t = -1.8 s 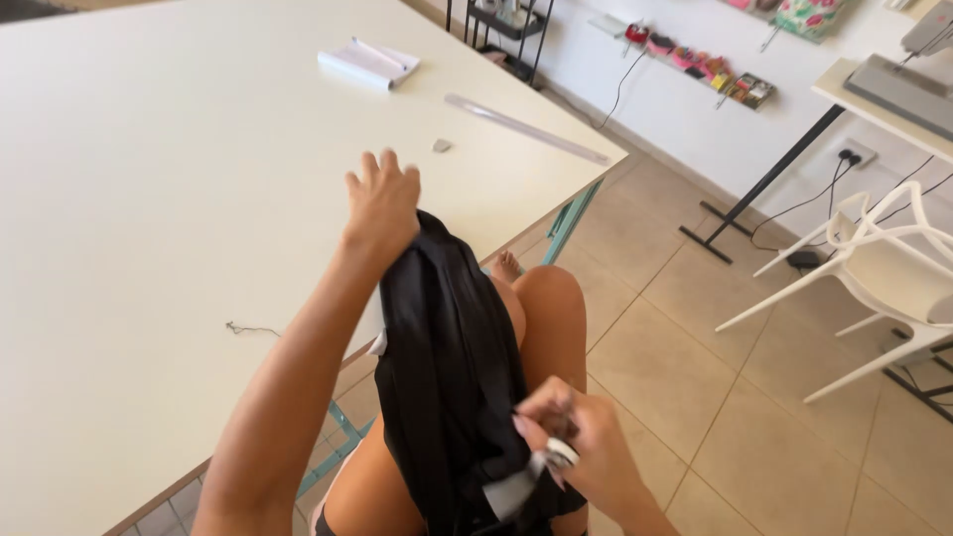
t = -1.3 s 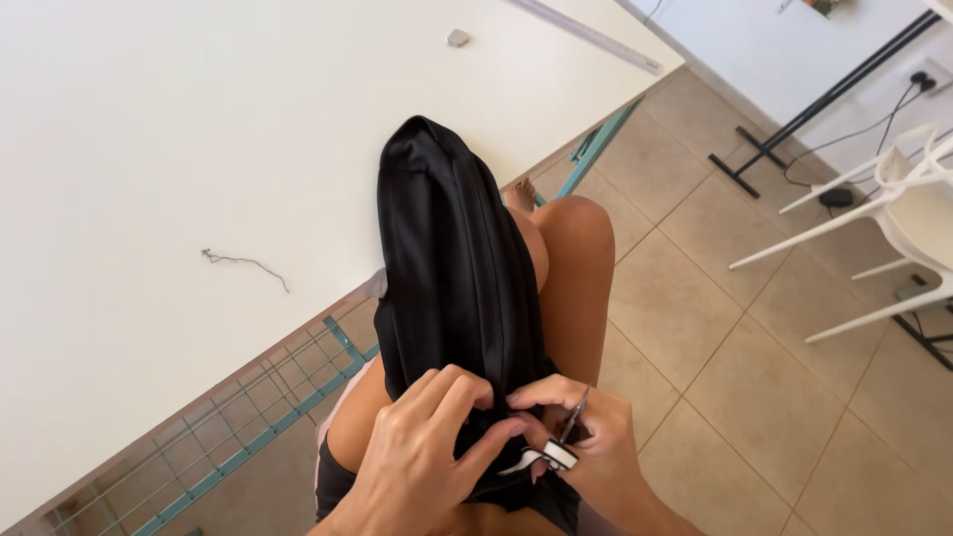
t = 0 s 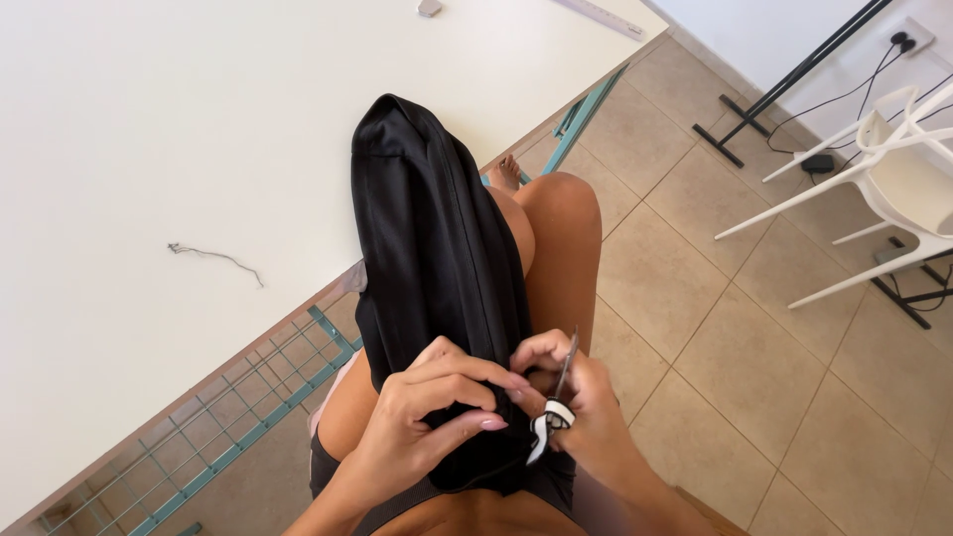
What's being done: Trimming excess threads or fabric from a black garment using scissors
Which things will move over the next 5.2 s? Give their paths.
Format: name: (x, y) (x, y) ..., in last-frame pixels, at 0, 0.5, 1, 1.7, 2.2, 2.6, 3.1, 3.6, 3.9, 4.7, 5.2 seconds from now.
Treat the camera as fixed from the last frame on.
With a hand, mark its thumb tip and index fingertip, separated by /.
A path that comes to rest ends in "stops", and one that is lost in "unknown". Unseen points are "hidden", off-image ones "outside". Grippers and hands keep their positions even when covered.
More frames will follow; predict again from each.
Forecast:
small scissors with white ribbon: (560, 395) (521, 470) (526, 469) (529, 466) (527, 464) (523, 457) (531, 469) (560, 438) (550, 432) (571, 411) (517, 470)
left hand: (502, 416)/(490, 420) (488, 403)/(485, 416) (492, 407)/(493, 421) (488, 403)/(490, 413) (489, 405)/(498, 418) (487, 405)/(495, 416) (492, 405)/(498, 416) (492, 414)/(491, 418) (489, 408)/(476, 404) (487, 404)/(484, 415) (478, 399)/(484, 410)
right hand: (510, 384)/(517, 370) (470, 512)/(486, 484) (471, 511)/(489, 489) (472, 502)/(484, 489) (469, 492)/(479, 491) (466, 486)/(477, 489) (475, 505)/(486, 500) (511, 397)/(511, 399) (506, 386)/(504, 391) (509, 407)/(523, 405) (465, 505)/(497, 485)

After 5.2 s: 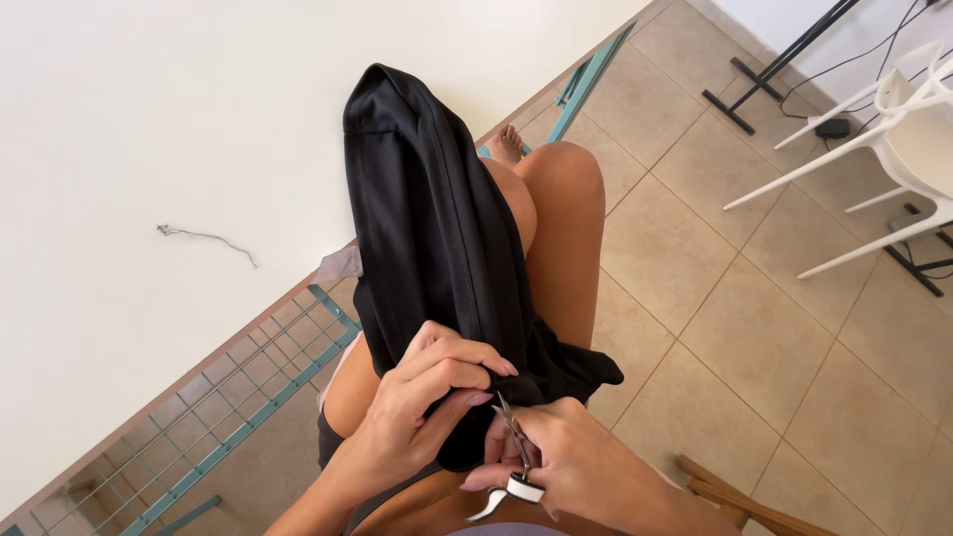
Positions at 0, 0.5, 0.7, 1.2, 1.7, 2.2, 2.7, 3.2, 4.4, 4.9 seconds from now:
small scissors with white ribbon: (520, 451) (521, 445) (522, 435) (524, 445) (522, 431) (525, 444) (550, 454) (560, 416) (576, 396) (521, 470)
right hand: (468, 486)/(500, 466) (468, 476)/(499, 461) (473, 455)/(473, 447) (470, 473)/(479, 461) (473, 446)/(474, 451) (465, 481)/(483, 469) (494, 456)/(496, 446) (510, 381)/(509, 375) (518, 373)/(520, 375) (470, 513)/(512, 484)

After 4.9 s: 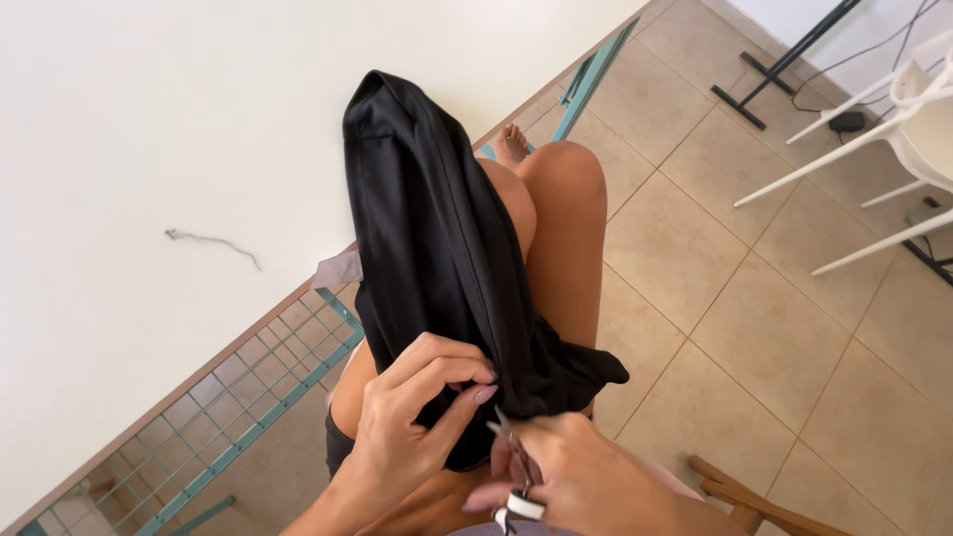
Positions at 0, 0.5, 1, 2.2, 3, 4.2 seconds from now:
small scissors with white ribbon: (521, 469) (525, 447) (528, 430) (563, 418) (526, 442) (528, 437)
right hand: (471, 511)/(512, 482) (472, 477)/(507, 455) (487, 443)/(486, 439) (516, 373)/(513, 366) (473, 470)/(505, 455) (469, 469)/(481, 462)

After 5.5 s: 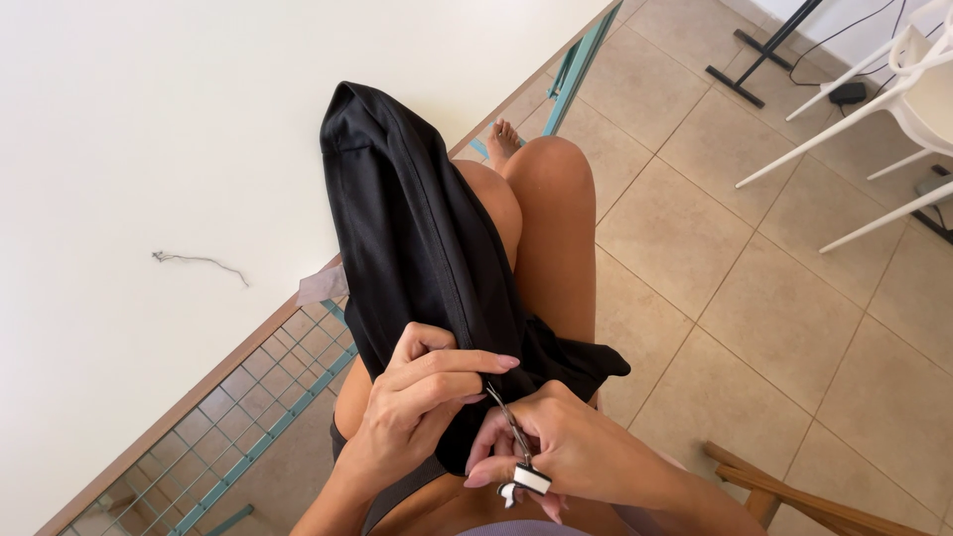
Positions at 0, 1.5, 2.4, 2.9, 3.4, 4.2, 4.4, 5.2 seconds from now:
small scissors with white ribbon: (523, 445) (545, 418) (559, 361) (518, 437) (519, 435) (524, 437) (526, 437) (574, 413)
left hand: (462, 378)/(477, 395) (481, 373)/(479, 378) (480, 379)/(485, 390) (470, 371)/(474, 384) (471, 377)/(482, 385) (462, 376)/(479, 389) (465, 380)/(481, 391) (472, 383)/(481, 389)
right hand: (464, 482)/(481, 482) (506, 364)/(501, 367) (506, 360)/(502, 360) (469, 463)/(501, 451) (471, 455)/(497, 452) (473, 475)/(492, 465) (472, 472)/(496, 470) (510, 387)/(515, 361)

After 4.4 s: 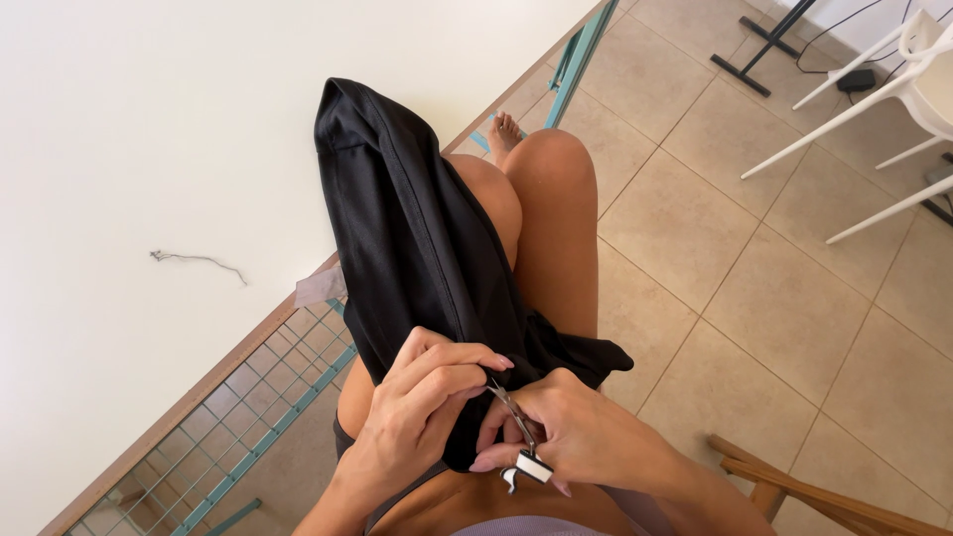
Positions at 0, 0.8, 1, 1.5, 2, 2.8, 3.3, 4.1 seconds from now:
small scissors with white ribbon: (527, 433) (575, 410) (556, 406) (546, 414) (581, 467) (529, 429) (531, 427) (522, 427)
left hand: (464, 378)/(480, 388) (471, 380)/(481, 386) (476, 376)/(482, 384) (490, 371)/(477, 374) (480, 381)/(475, 383) (474, 379)/(483, 385) (477, 376)/(482, 381) (468, 384)/(488, 385)
right hand: (473, 469)/(497, 466) (510, 384)/(514, 358) (503, 363)/(499, 365) (506, 364)/(495, 361) (508, 469)/(530, 442) (478, 448)/(496, 444) (494, 440)/(493, 449) (473, 450)/(491, 467)

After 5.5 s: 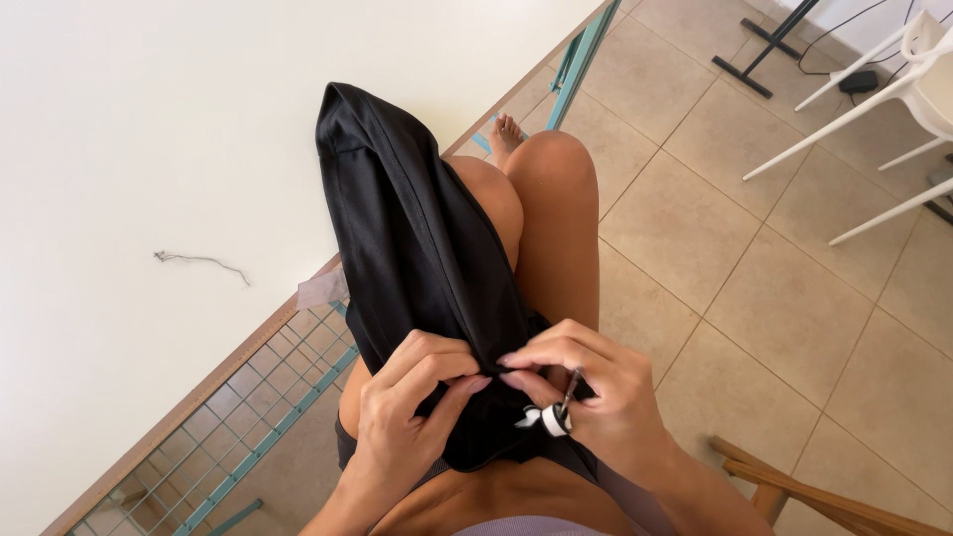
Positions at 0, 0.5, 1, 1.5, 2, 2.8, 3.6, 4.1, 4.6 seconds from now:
small scissors with white ribbon: (564, 402) (519, 439) (521, 430) (523, 429) (523, 421) (529, 425) (569, 402) (561, 408) (538, 427)
right hand: (509, 366)/(511, 363) (468, 466)/(500, 452) (473, 452)/(495, 461) (487, 449)/(492, 468) (469, 447)/(489, 461) (470, 461)/(491, 458) (526, 356)/(525, 353) (517, 359)/(513, 357) (525, 362)/(500, 356)

